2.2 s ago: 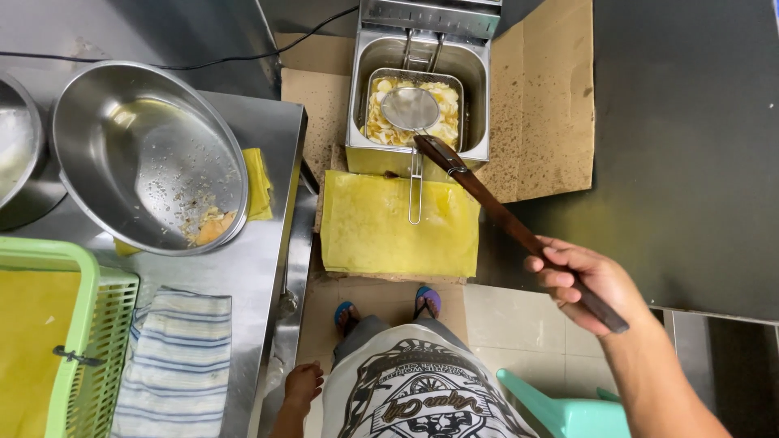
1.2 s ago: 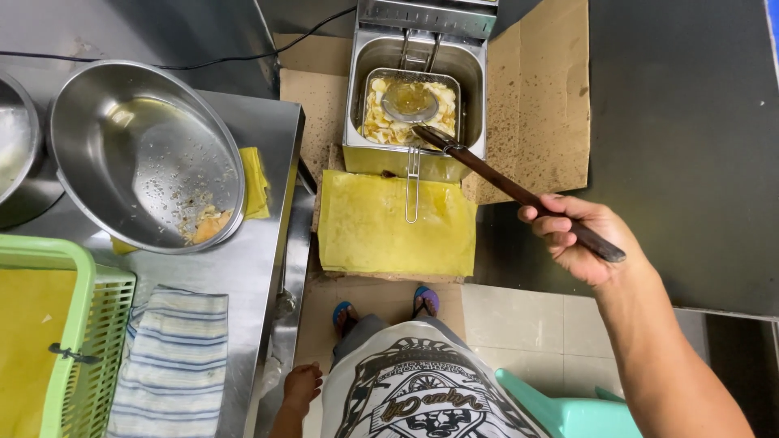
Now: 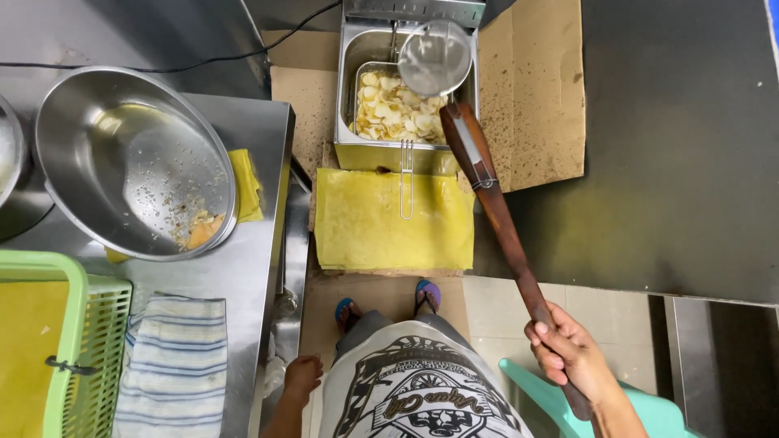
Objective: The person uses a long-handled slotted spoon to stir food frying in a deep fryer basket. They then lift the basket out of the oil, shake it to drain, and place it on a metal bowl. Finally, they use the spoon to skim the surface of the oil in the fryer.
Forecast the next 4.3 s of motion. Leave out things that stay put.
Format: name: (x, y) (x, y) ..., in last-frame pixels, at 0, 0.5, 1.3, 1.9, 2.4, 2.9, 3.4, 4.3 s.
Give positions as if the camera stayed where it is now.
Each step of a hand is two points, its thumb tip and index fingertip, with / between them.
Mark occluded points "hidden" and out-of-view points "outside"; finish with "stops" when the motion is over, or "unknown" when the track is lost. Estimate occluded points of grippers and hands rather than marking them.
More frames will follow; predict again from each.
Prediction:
long wooden-handled mesh skimmer: (499, 219) (498, 214) (527, 189) (511, 178) (513, 184) (511, 186) (505, 191) (509, 215)
right hand: (536, 325)/(529, 323) (530, 314)/(521, 305) (593, 217)/(564, 210) (563, 200)/(560, 196) (571, 212)/(550, 201) (567, 226)/(545, 207) (547, 235)/(526, 212) (548, 333)/(535, 307)

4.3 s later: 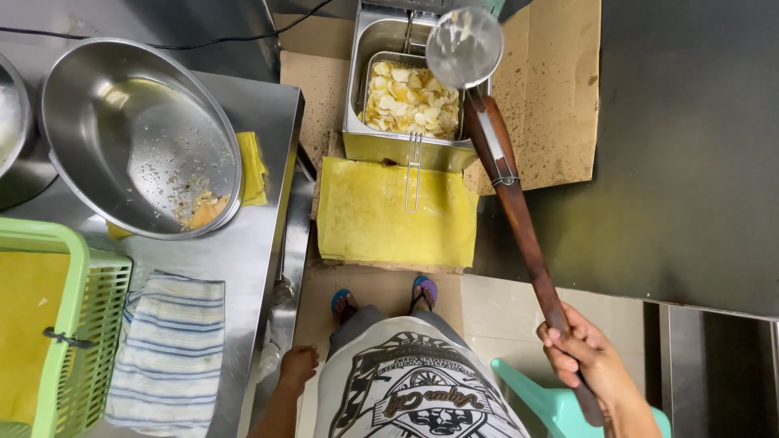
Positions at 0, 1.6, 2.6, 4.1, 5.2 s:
long wooden-handled mesh skimmer: (516, 213) (292, 249) (243, 212) stops
left hand: (315, 346)/(318, 348) (293, 400)/(292, 394) (307, 390)/(313, 397) (342, 408)/(352, 417) (246, 324)/(246, 320)
right hand: (548, 333)/(536, 306) (411, 364)/(396, 322) (359, 311)/(354, 266) (415, 182)/(403, 194) (357, 221)/(353, 233)

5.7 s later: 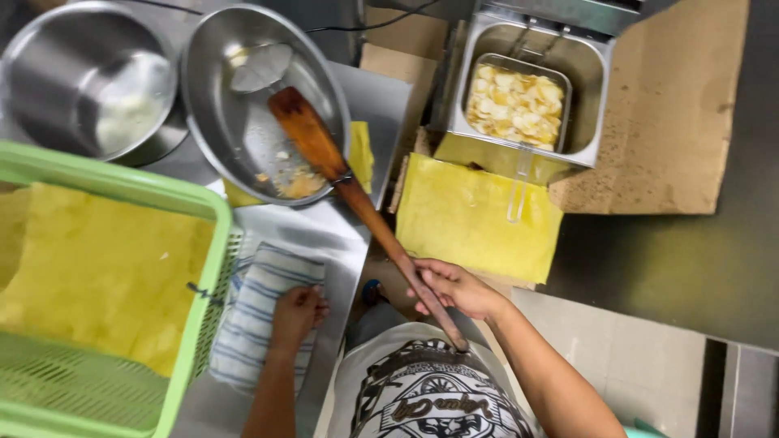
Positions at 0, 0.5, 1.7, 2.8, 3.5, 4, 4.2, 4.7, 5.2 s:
long wooden-handled mesh skimmer: (348, 189) (355, 174) (366, 172) stops
wire fryer basket of chips: (517, 106) (517, 106) (522, 106) (561, 69) (554, 66) (551, 74) (551, 75) (556, 74) (560, 69)
left hand: (319, 289)/(321, 293) (319, 290)/(322, 295) (316, 284)/(318, 291) (317, 283)/(323, 294) (319, 287)/(325, 295) (320, 289)/(323, 294) (323, 291)/(324, 296) (331, 294)/(330, 293) (390, 275)/(389, 275)
right hand: (425, 270)/(409, 262) (433, 266)/(423, 249) (524, 187)/(519, 193) (579, 127)/(576, 132) (575, 106)/(575, 108) (564, 123)/(557, 127) (564, 124)/(556, 128) (597, 116)/(560, 124) (592, 125)/(554, 134)

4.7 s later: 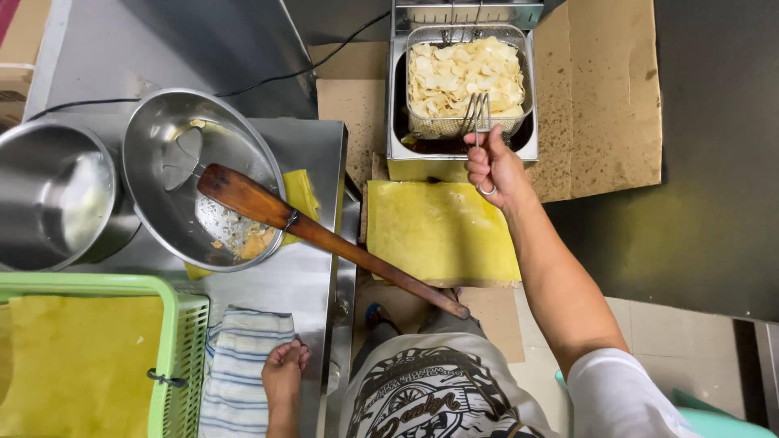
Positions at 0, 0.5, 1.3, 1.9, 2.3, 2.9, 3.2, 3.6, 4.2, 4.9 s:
wire fryer basket of chips: (467, 84) (471, 78) (470, 79) (469, 74) (471, 66) (486, 56) (486, 53) (478, 74) (479, 83) (479, 85)
left hand: (299, 343)/(299, 342) (346, 316)/(346, 315) (490, 143)/(487, 159) (503, 163)/(502, 176) (502, 204)/(501, 214) (507, 216)/(506, 222) (511, 215)/(507, 223) (507, 216)/(504, 223) stops
right hand: (498, 124)/(469, 138) (502, 131)/(468, 147) (490, 120)/(475, 130) (482, 107)/(473, 118) (489, 131)/(476, 145) (502, 139)/(486, 153) (506, 138)/(489, 152) (498, 145)/(483, 158) (492, 149)/(479, 162) (492, 154)/(479, 166)

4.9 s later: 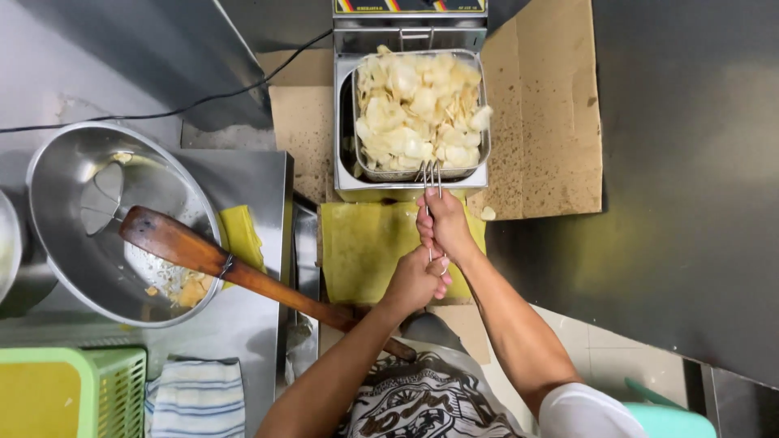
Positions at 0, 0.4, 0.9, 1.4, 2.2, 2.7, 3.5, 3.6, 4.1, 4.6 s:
wire fryer basket of chips: (421, 113) (427, 67) (425, 87) (422, 94) (414, 96) (421, 105) (434, 99) (434, 99) (434, 99) (437, 89)
single pale fried chip: (488, 214) (488, 214) (488, 214) (488, 214) (488, 214) (488, 214) (488, 215) (488, 217) (508, 168) (504, 147)
left hand: (446, 261)/(445, 266) (449, 259)/(450, 265) (455, 260)/(453, 265) (449, 261)/(446, 264) (440, 221)/(440, 226) (434, 219)/(436, 225) (406, 282)/(408, 281) (403, 284)/(404, 284) (402, 267)/(404, 264) (434, 240)/(423, 205)
right hand: (432, 193)/(419, 205) (437, 187)/(424, 201) (440, 184)/(427, 197) (440, 182)/(427, 196) (420, 145)/(410, 156) (436, 157)/(418, 166) (486, 211)/(497, 230) (487, 214)/(494, 230) (506, 177)/(506, 179) (485, 167)/(486, 167)

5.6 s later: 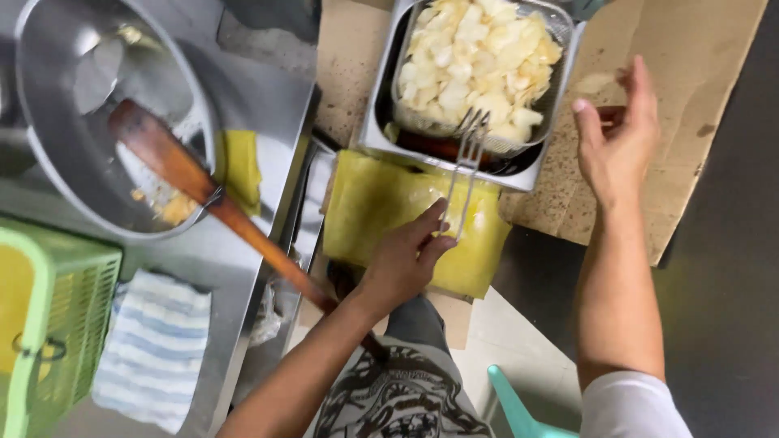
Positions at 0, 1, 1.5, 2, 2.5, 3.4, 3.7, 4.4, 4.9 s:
long wooden-handled mesh skimmer: (219, 203) (219, 203) (219, 203) (219, 203) (219, 203) (385, 265) (563, 325) (548, 324) (555, 318)
wire fryer basket of chips: (480, 69) (426, 85) (426, 85) (445, 73) (473, 75) (473, 75) (474, 76) (507, 73) (503, 60)
left hand: (449, 242)/(442, 204) (180, 316)/(189, 340) (177, 315)/(187, 335) (177, 312)/(187, 334) (187, 311)/(197, 326) (330, 286)/(337, 281) (458, 218)/(461, 223) (554, 44)/(582, 32) (605, 11)/(627, 11)
right hand: (601, 98)/(649, 67) (361, 272)/(368, 267) (468, 244)/(440, 244) (474, 181)/(453, 187) (332, 281)/(349, 246) (399, 436)/(386, 395) outside (520, 435)/(519, 396) (588, 387)/(567, 336)

